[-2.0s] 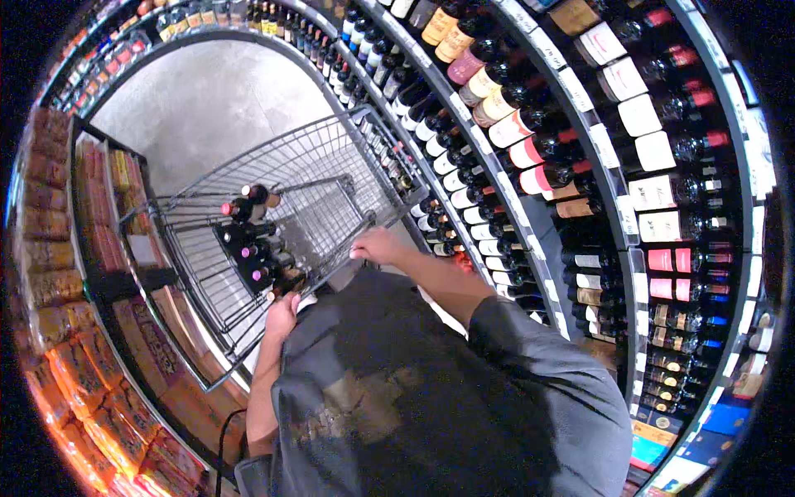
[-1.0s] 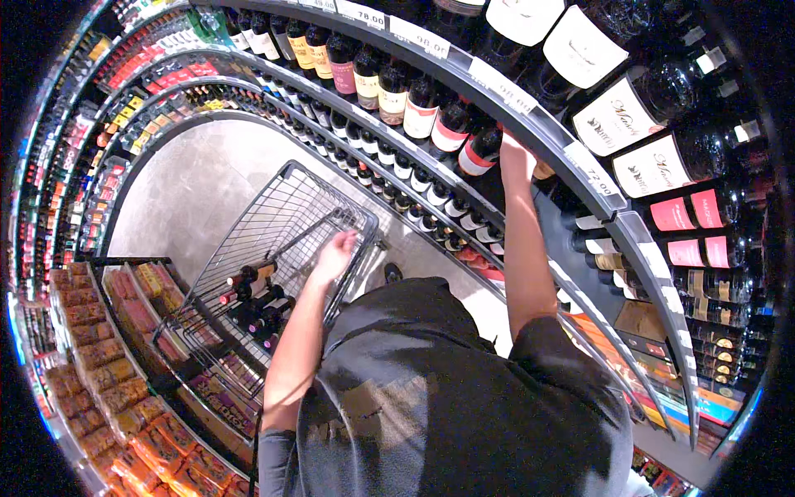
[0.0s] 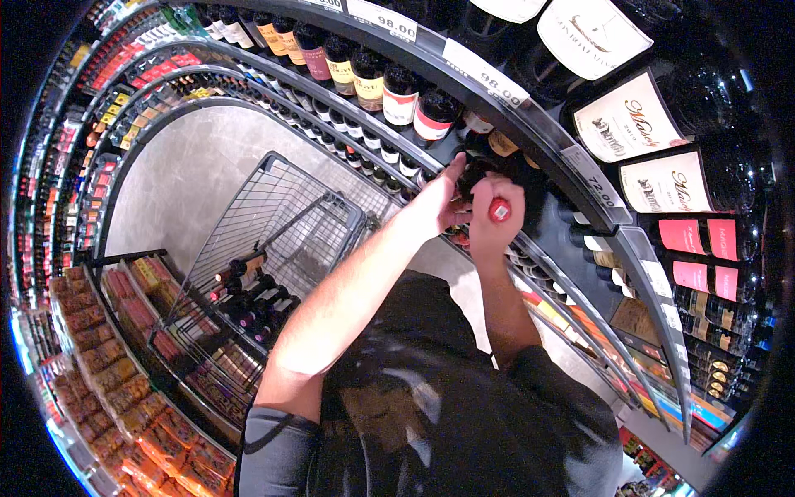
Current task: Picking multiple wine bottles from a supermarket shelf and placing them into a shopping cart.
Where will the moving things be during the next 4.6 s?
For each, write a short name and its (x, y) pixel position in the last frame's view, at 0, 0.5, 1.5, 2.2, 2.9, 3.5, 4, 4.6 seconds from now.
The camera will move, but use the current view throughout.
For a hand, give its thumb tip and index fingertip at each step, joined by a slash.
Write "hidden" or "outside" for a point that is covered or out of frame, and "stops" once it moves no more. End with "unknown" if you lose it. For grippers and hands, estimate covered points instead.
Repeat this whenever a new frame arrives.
red-capped wine bottle with red and white label: (484, 189) (463, 212) (281, 278) (278, 295) (271, 289) (270, 290) (252, 289) (237, 286)
left hand: (460, 155)/(484, 171) (447, 190)/(472, 214) (291, 265)/(306, 264) (284, 289)/(302, 284) (287, 285)/(305, 281) (282, 288)/(301, 282) (266, 287)/(285, 280) (248, 284)/(267, 278)
right hand: (480, 185)/(486, 192) (429, 251)/(442, 253) (295, 303)/(293, 283) (293, 294)/(292, 282) (288, 291)/(287, 280) (290, 290)/(287, 282) (272, 288)/(264, 280) (255, 283)/(249, 276)

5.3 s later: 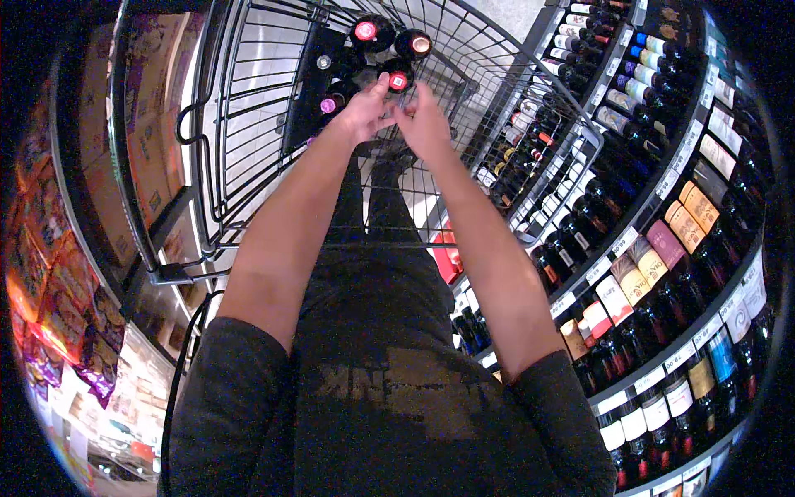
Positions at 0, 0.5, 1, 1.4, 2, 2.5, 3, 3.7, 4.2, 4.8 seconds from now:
red-capped wine bottle with red and white label: (600, 327) (600, 327) (600, 327) (600, 327) (600, 327) (600, 327) (599, 316) (578, 336) (569, 355) (576, 318)
left hand: (389, 76)/(399, 81) (374, 89)/(375, 89) (382, 189)/(381, 180) (387, 205)/(384, 190) (373, 151)/(371, 136) (432, 149)/(424, 132) (571, 305)/(566, 288) (594, 318)/(579, 331) (574, 352)/(563, 346) (575, 332)/(565, 313)
right hand: (393, 108)/(410, 89) (416, 245)/(420, 224) (418, 237)/(421, 212) (428, 208)/(439, 194) (455, 198)/(470, 177) (595, 340)/(593, 342) (611, 330)/(614, 330) (581, 353)/(578, 360) (553, 368)/(561, 379) (539, 356)/(561, 358)

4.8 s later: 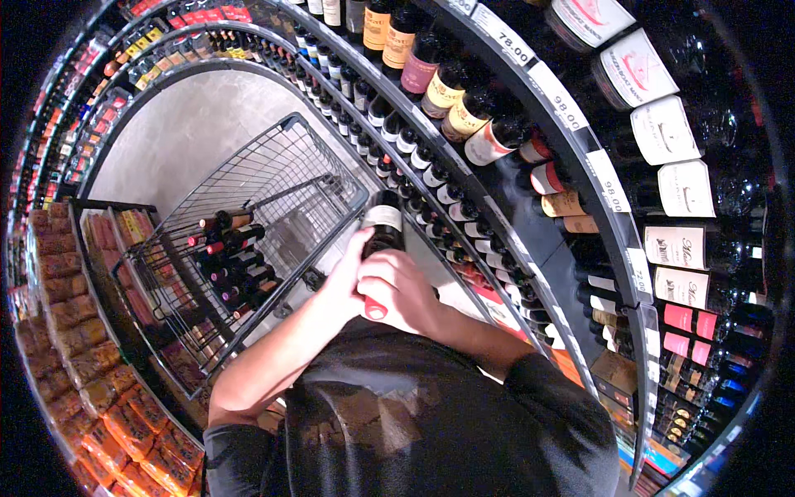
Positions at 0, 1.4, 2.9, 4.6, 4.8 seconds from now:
red-capped wine bottle with red and white label: (381, 239) (252, 264) (241, 256) stops
left hand: (372, 250)/(390, 245) (246, 254)/(262, 253) (235, 253)/(255, 252) (244, 348)/(249, 331) (245, 345)/(254, 327)
right hand: (365, 303)/(361, 285) (247, 272)/(247, 258) (242, 260)/(241, 251) (323, 261)/(321, 251) (322, 255)/(322, 246)

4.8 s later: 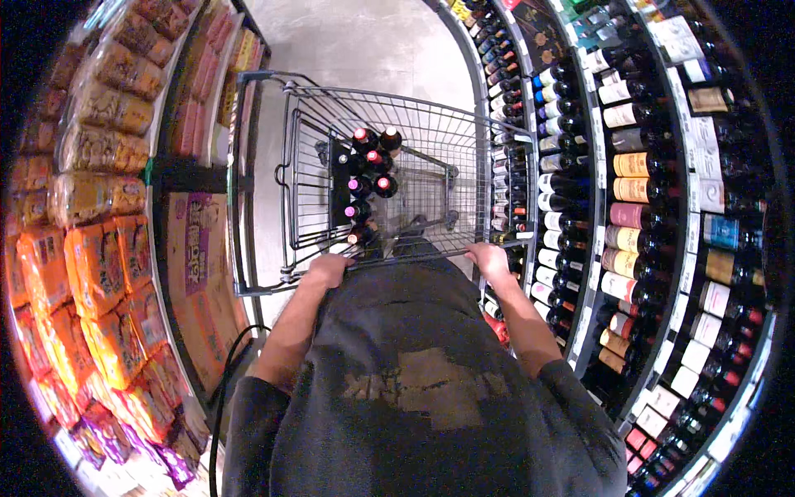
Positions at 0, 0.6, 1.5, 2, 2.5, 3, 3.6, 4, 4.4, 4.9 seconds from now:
black-capped wine bottle with white and red label: (629, 291) (629, 291) (618, 290) (620, 298) (619, 315) (607, 309) (524, 246) (461, 224) (419, 217) (397, 209)
left hand: (334, 276)/(353, 265) (321, 265)/(341, 253) (540, 240)/(536, 241) (600, 282)/(589, 286) (624, 295)/(618, 312) (598, 300)/(600, 318) (517, 234)/(522, 250) (462, 209)/(471, 224) (420, 214)/(429, 224) (416, 216)/(408, 213)
right hand: (468, 257)/(471, 250) (462, 253)/(466, 246) (639, 295)/(646, 300) (636, 303)/(635, 303) (616, 316)/(618, 322) (587, 319)/(597, 324) (515, 288)/(526, 260) (467, 249)/(471, 228) (423, 231)/(426, 212) (403, 221)/(407, 208)

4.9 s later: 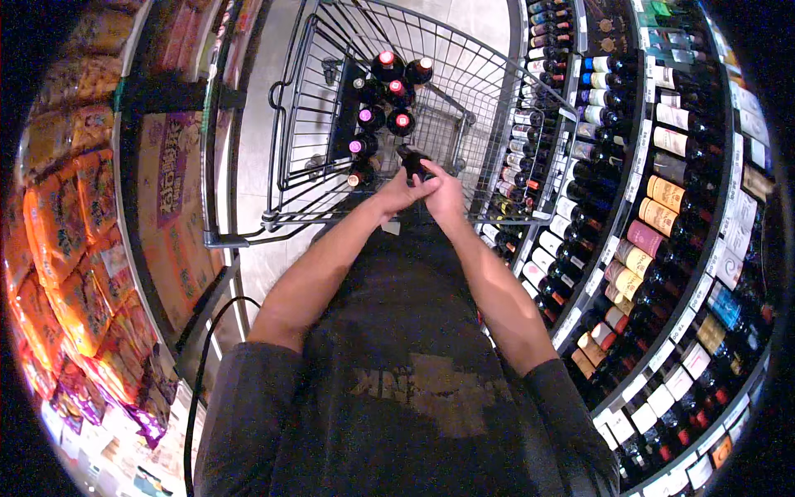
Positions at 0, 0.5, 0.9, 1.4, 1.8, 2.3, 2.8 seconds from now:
black-capped wine bottle with white and red label: (414, 164) (398, 154) (398, 152) (396, 149) (402, 153) (395, 150) (395, 150)
left hand: (437, 180)/(424, 169) (417, 163)/(401, 166) (411, 155)/(400, 161) (400, 150)/(399, 157) (403, 132)/(392, 148) (363, 166)/(356, 170) (370, 200)/(364, 198)
right hand: (416, 178)/(424, 164) (399, 169)/(404, 156) (399, 171)/(403, 148) (395, 164)/(396, 145) (404, 175)/(411, 156) (441, 219)/(443, 212) (442, 225)/(442, 213)

